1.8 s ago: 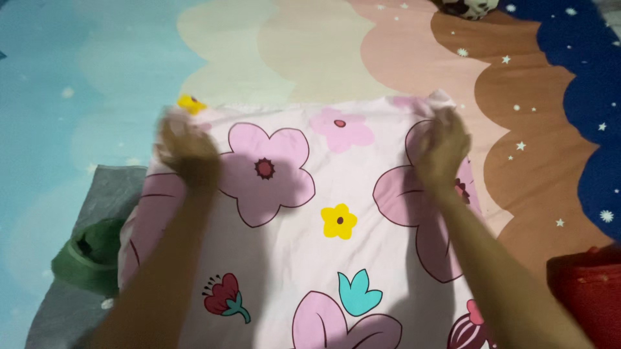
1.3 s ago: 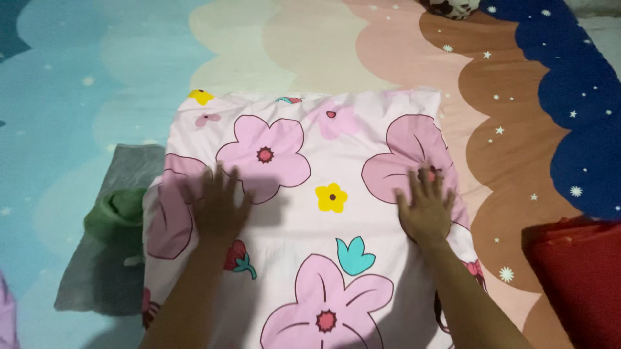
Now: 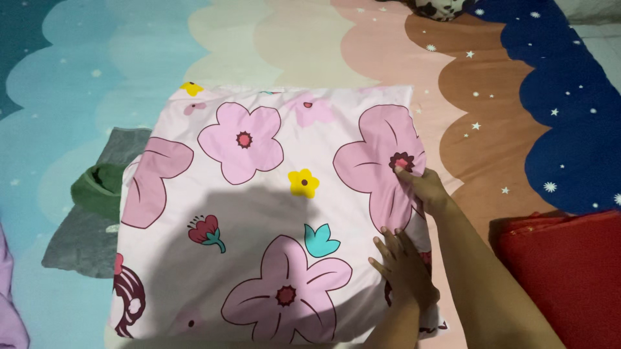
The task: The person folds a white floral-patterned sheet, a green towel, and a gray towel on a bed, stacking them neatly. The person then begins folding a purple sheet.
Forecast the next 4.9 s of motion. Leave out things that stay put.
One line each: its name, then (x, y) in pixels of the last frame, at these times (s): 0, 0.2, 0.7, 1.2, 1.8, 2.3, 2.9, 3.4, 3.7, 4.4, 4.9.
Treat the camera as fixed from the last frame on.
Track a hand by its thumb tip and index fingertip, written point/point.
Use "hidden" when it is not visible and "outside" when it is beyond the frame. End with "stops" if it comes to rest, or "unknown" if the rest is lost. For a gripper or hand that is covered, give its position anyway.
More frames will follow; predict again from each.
white and pink floral sheet: (281, 211) (280, 212) (250, 209) (227, 205) (207, 205) (210, 190) (234, 181) (242, 198) (281, 194) (290, 189) (290, 197)
left hand: (431, 286)/(396, 234) (416, 269)/(391, 229) (305, 285)/(300, 260) (193, 245)/(177, 223) (151, 176)/(125, 161) (157, 170)/(149, 144) (208, 126)/(188, 106) (203, 138)/(171, 113) (244, 135)/(214, 108) (237, 193)/(239, 196) (255, 254)/(231, 241)
right hand: (398, 170)/(396, 167) (393, 167)/(390, 163) (302, 131)/(298, 128) (182, 136)/(192, 128) (205, 88)/(206, 68) (189, 85)/(192, 67) (235, 120)/(246, 102) (283, 153)/(302, 157) (321, 144)/(331, 138) (330, 221)/(329, 224) (330, 244)/(336, 243)

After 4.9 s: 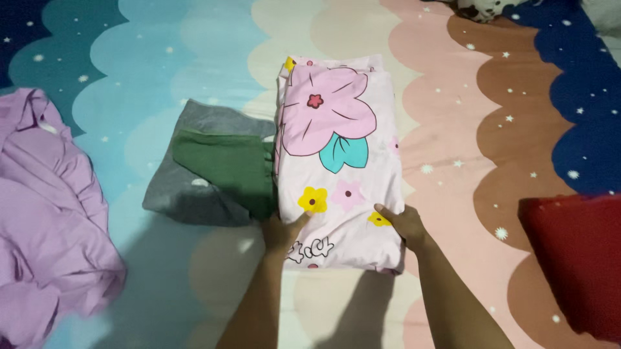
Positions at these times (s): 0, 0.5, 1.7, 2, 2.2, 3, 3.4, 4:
white and pink floral sheet: (340, 167) (334, 184) (340, 189) (340, 183) (343, 179) (345, 167) (343, 160) (345, 170)
left hand: (309, 213)/(286, 202) (302, 253)/(271, 248) (281, 281)/(297, 260) (290, 272)/(291, 251) (290, 252)/(285, 250) (290, 189)/(288, 188) (293, 176)/(280, 169) (323, 247)/(349, 202)
right hand: (376, 209)/(379, 212) (376, 262)/(383, 241) (409, 277)/(377, 255) (399, 263)/(394, 234) (416, 232)/(409, 227) (405, 193)/(421, 194) (396, 179)/(405, 177) (371, 255)/(364, 200)

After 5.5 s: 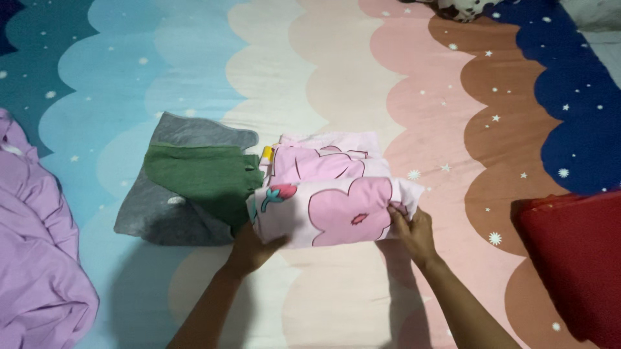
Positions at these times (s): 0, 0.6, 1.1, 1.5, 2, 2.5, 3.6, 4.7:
white and pink floral sheet: (332, 196) (328, 170) (324, 175) (324, 175) (325, 174) (332, 203) (439, 246) outside
left hand: (287, 242)/(275, 219) (276, 155)/(262, 147) (313, 183)/(308, 162) (322, 169)/(308, 144) (303, 164)/(279, 142) (314, 209)/(297, 209) (435, 265)/(429, 255) outside/(586, 272)
right hand: (391, 210)/(391, 204) (381, 139)/(383, 145) (333, 167)/(334, 157) (325, 160)/(329, 141) (323, 154)/(339, 141) (348, 187)/(360, 207) (477, 248)/(467, 247) outside

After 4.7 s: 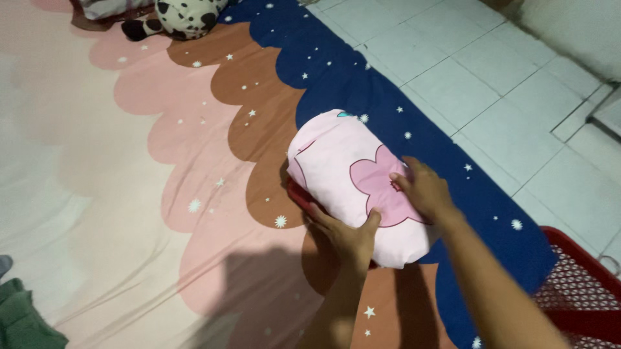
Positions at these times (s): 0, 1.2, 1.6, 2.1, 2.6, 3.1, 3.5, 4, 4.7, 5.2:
green towel: (21, 320) (21, 320) (21, 320) (21, 320) (21, 320) (51, 294) (67, 295) (55, 274) (112, 262) (105, 273)
left hand: (380, 213)/(316, 200) (355, 183)/(348, 156) (334, 200)/(331, 171) (191, 237)/(178, 216) (25, 330)/outside outside outside outside outside (51, 268)/outside
right hand: (393, 175)/(406, 157) (354, 186)/(363, 160) (350, 182)/(359, 157) (205, 206)/(213, 184) (30, 296)/(41, 263) outside (14, 290)/outside (27, 304)/(45, 283) (124, 173)/(112, 165) (52, 196)/(35, 188)

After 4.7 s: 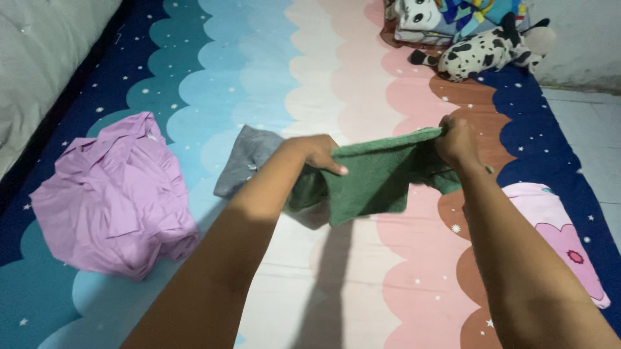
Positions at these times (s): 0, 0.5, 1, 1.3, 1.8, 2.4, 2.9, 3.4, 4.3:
green towel: (374, 176) (383, 177) (389, 150) (407, 88) (428, 48) (393, 177) (393, 182) (398, 169) (391, 162)
left hand: (342, 173)/(333, 162) (417, 158)/(400, 93) (429, 73)/(424, 73) outside (392, 3)/outside (359, 209)/(351, 208) (363, 214)/(347, 210) (378, 157)/(363, 164) (364, 190)/(348, 177)
right hand: (442, 136)/(441, 129) (429, 129)/(423, 121) (405, 132)/(405, 120) (449, 35)/(465, 24) (489, 30)/(493, 20) (436, 202)/(431, 206) (447, 255)/(417, 216) (436, 192)/(438, 183) (412, 189)/(427, 183)

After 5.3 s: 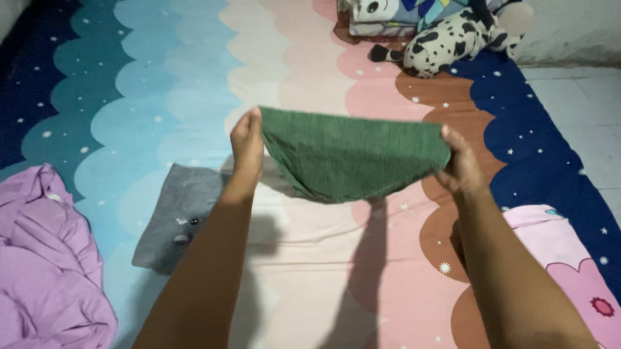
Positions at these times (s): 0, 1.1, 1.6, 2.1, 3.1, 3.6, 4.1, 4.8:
green towel: (349, 155) (315, 187) (320, 243) (319, 243) (329, 230) (320, 236) (317, 231) (318, 192)
left hand: (255, 112)/(262, 119) (252, 218)/(252, 219) (257, 315)/(263, 306) (301, 304)/(292, 274) (280, 166)/(277, 162) (318, 252)/(311, 221) (268, 288)/(274, 279) (263, 177)/(261, 176)
right hand: (448, 129)/(430, 129) (406, 196)/(398, 198) (393, 279)/(402, 289) (348, 283)/(349, 257) (356, 164)/(369, 157) (333, 247)/(329, 222) (377, 296)/(365, 267) (373, 172)/(374, 173)

